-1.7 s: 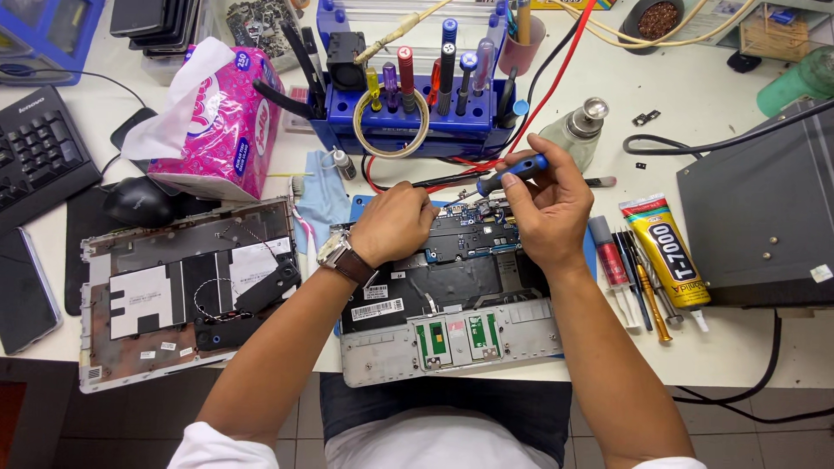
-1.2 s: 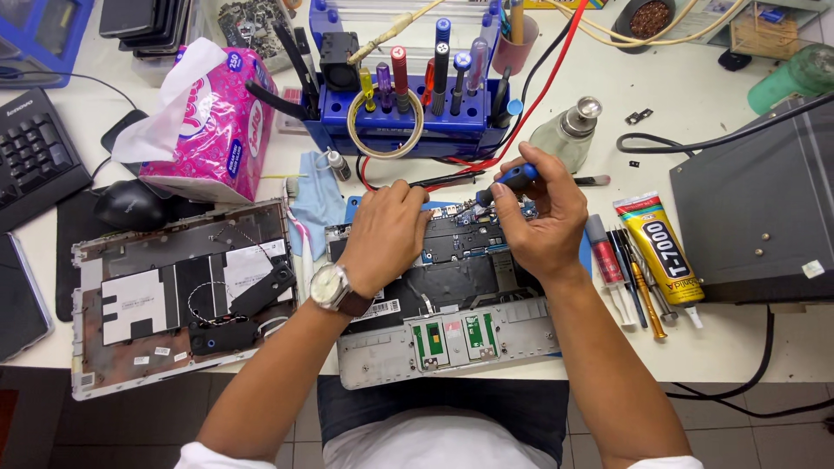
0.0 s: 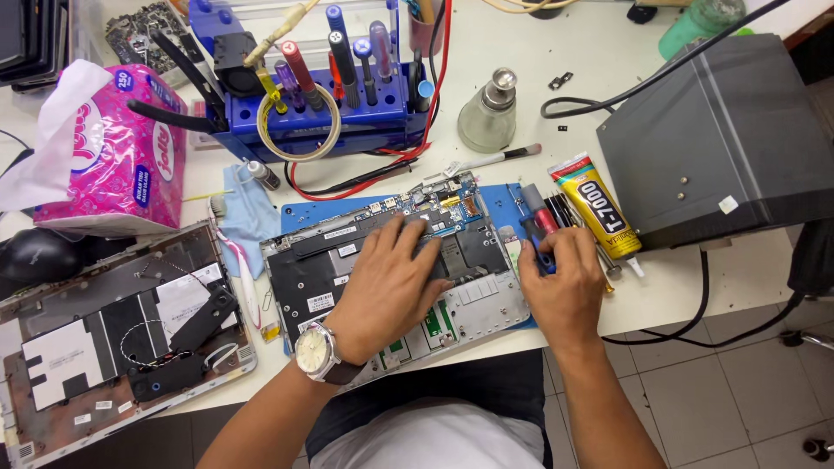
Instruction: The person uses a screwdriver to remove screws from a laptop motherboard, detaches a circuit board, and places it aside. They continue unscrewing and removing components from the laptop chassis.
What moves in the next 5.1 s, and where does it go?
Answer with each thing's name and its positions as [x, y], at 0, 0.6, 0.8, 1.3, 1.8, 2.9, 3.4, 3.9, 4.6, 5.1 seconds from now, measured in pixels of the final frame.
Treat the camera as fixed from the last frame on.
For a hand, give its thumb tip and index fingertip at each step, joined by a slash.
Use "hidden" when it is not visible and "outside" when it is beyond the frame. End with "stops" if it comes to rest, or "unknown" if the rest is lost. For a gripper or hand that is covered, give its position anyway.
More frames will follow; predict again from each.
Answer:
dark blue metal tweezers: [569, 235] [569, 235] [569, 235] [564, 226] [554, 230] [449, 251] [431, 223] [435, 226] [435, 222] [437, 219]
left hand: [444, 282]/[436, 240] [478, 311]/[481, 263] [491, 309]/[490, 261] [521, 307]/[518, 261] [415, 272]/[405, 227] [383, 254]/[371, 223] [393, 259]/[382, 223] [397, 263]/[389, 225] stops
right hand: [528, 244]/[544, 254] [513, 269]/[519, 257] [590, 252]/[594, 232] [572, 262]/[584, 249] [580, 260]/[570, 242] [437, 250]/[440, 245] [425, 224]/[430, 218] [432, 232]/[438, 230] [432, 226]/[441, 222] [438, 223]/[438, 217]

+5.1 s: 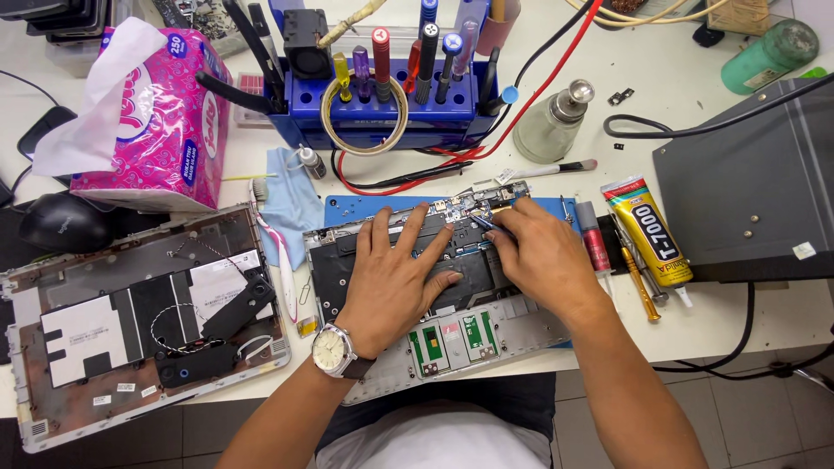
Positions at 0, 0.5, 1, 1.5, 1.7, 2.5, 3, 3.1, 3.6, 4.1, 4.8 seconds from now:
dark blue metal tweezers: [491, 228] [493, 230] [488, 228] [483, 223] [485, 223] [496, 211] [514, 226] [514, 226] [509, 224] stops
right hand: [496, 233]/[494, 227] [498, 239]/[496, 231] [489, 237]/[490, 226] [487, 230]/[490, 226] [488, 229]/[490, 227] [501, 216]/[500, 212] [522, 232]/[517, 217] [520, 235]/[517, 225] stops

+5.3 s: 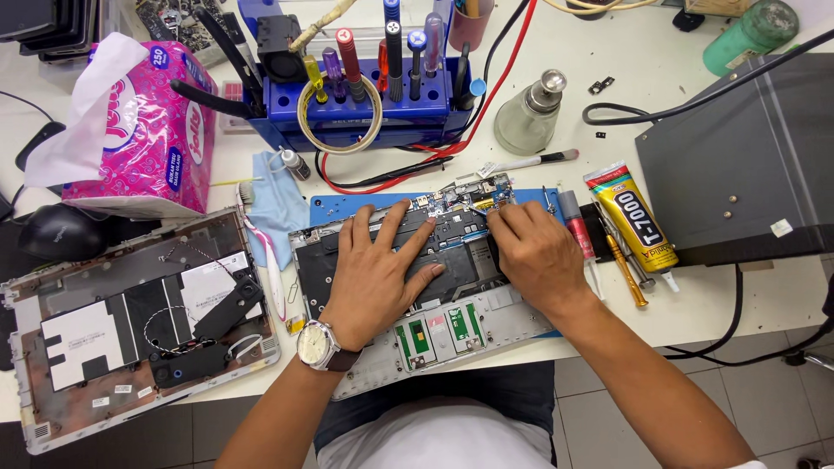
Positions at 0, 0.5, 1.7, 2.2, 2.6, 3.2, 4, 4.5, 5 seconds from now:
dark blue metal tweezers: [491, 212] [493, 213] [494, 214] [478, 224] [476, 220] [469, 216] [479, 209] [498, 217] [503, 205]
right hand: [503, 222]/[492, 218] [498, 214]/[495, 214] [498, 218]/[493, 213] [478, 234]/[479, 219] [476, 232]/[477, 220] [472, 230]/[477, 230] [483, 223]/[483, 215] [501, 224]/[500, 210] [507, 214]/[505, 201]

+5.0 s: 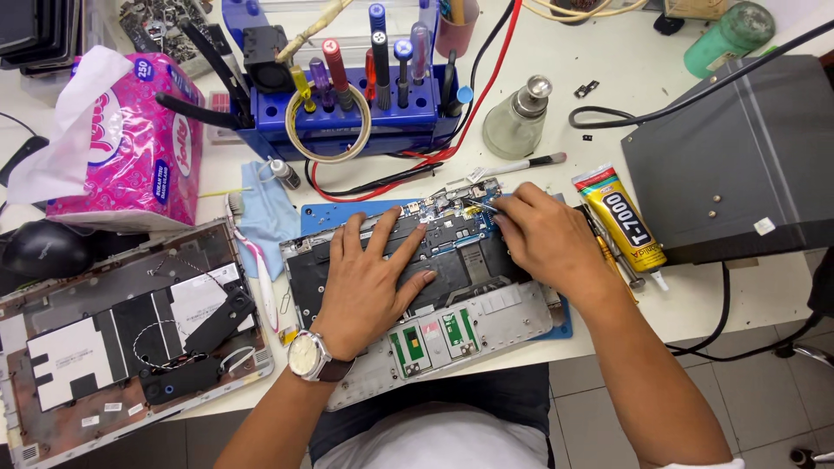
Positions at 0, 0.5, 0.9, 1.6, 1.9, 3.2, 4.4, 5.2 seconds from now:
left hand: [431, 271]/[421, 230] [473, 299]/[467, 241] [478, 299]/[468, 241] [476, 298]/[468, 240] [473, 297]/[468, 245] [469, 207]/[464, 200] [477, 204]/[471, 202] [472, 192]/[466, 196]
right hand: [500, 218]/[497, 206] [519, 214]/[514, 199] [522, 213]/[531, 216] [508, 213]/[510, 203] [513, 204]/[511, 208] [512, 203]/[508, 198] [518, 211]/[514, 203] [516, 210]/[511, 208]

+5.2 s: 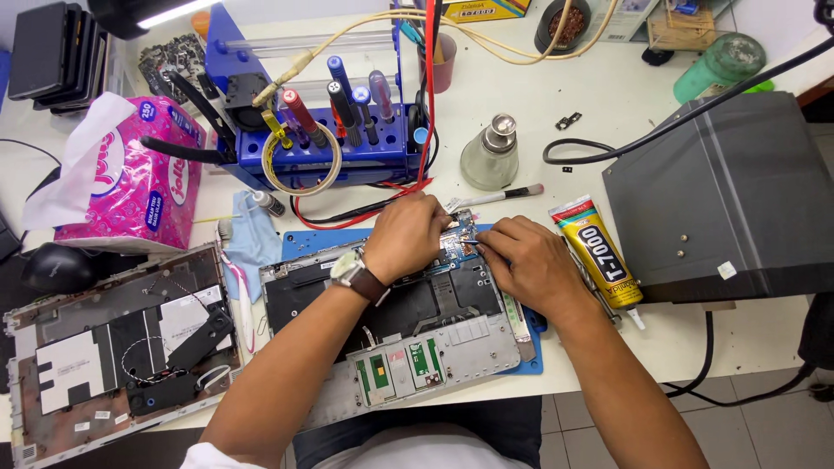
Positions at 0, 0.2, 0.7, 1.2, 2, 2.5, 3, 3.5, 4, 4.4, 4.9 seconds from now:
blue and black handled screwdriver: hidden hidden hidden hidden [520, 295] [520, 295] [516, 288] [523, 282] [445, 306] [405, 323] [443, 311]
dark blue metal tweezers: [476, 242] [475, 239] [474, 243] [474, 241] [514, 236] hidden hidden hidden [460, 301] stops
left hand: [443, 225]/[438, 228] [442, 226]/[438, 229] [445, 241]/[442, 222] [436, 219]/[433, 217] [413, 356]/[417, 307] [451, 392]/[452, 333] [448, 372]/[444, 319] [443, 372]/[440, 321] [390, 374]/[385, 328] [380, 372]/[374, 331] [311, 293]/[301, 267]
right hand: [482, 244]/[478, 242] [482, 246]/[478, 242] [482, 244]/[478, 241] [484, 244]/[479, 238] [518, 228]/[521, 222] [530, 272]/[537, 258] [506, 280]/[527, 265] [525, 270]/[530, 258] [453, 306]/[452, 274] [412, 333]/[402, 301] [436, 319]/[442, 282]

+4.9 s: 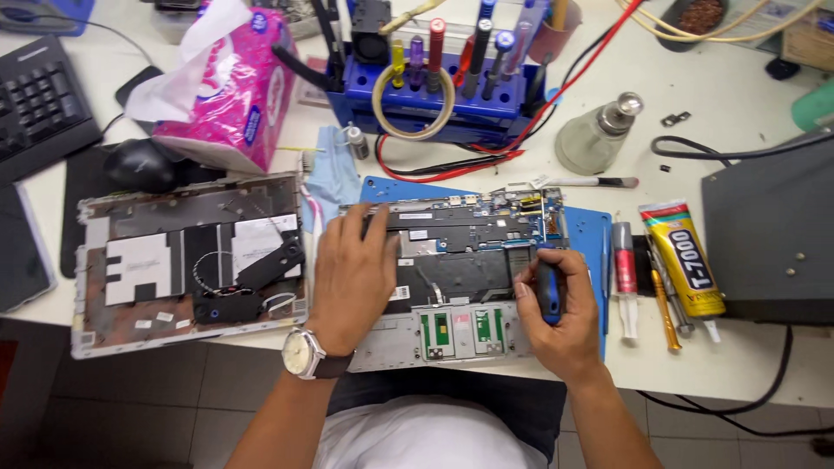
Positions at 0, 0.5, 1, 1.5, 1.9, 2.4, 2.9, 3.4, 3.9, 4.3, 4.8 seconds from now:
blue and black handled screwdriver: [547, 281] [533, 277] [551, 250] [635, 251] [659, 187] [630, 176] [624, 175] [612, 172] [616, 173] [620, 177] [625, 185]
left hand: [403, 239]/[396, 212] [417, 240]/[401, 204] [420, 239]/[403, 212] [464, 252]/[449, 211] [478, 256]/[464, 212] stops
right hand: [521, 291]/[537, 255] [510, 287]/[520, 250] [524, 266]/[536, 230] [607, 243]/[612, 234] [621, 187]/[716, 144] [591, 181]/[653, 140] [591, 180]/[647, 141] [578, 180]/[615, 140] [585, 181]/[602, 145] [598, 182]/[618, 144] [593, 195]/[622, 157]

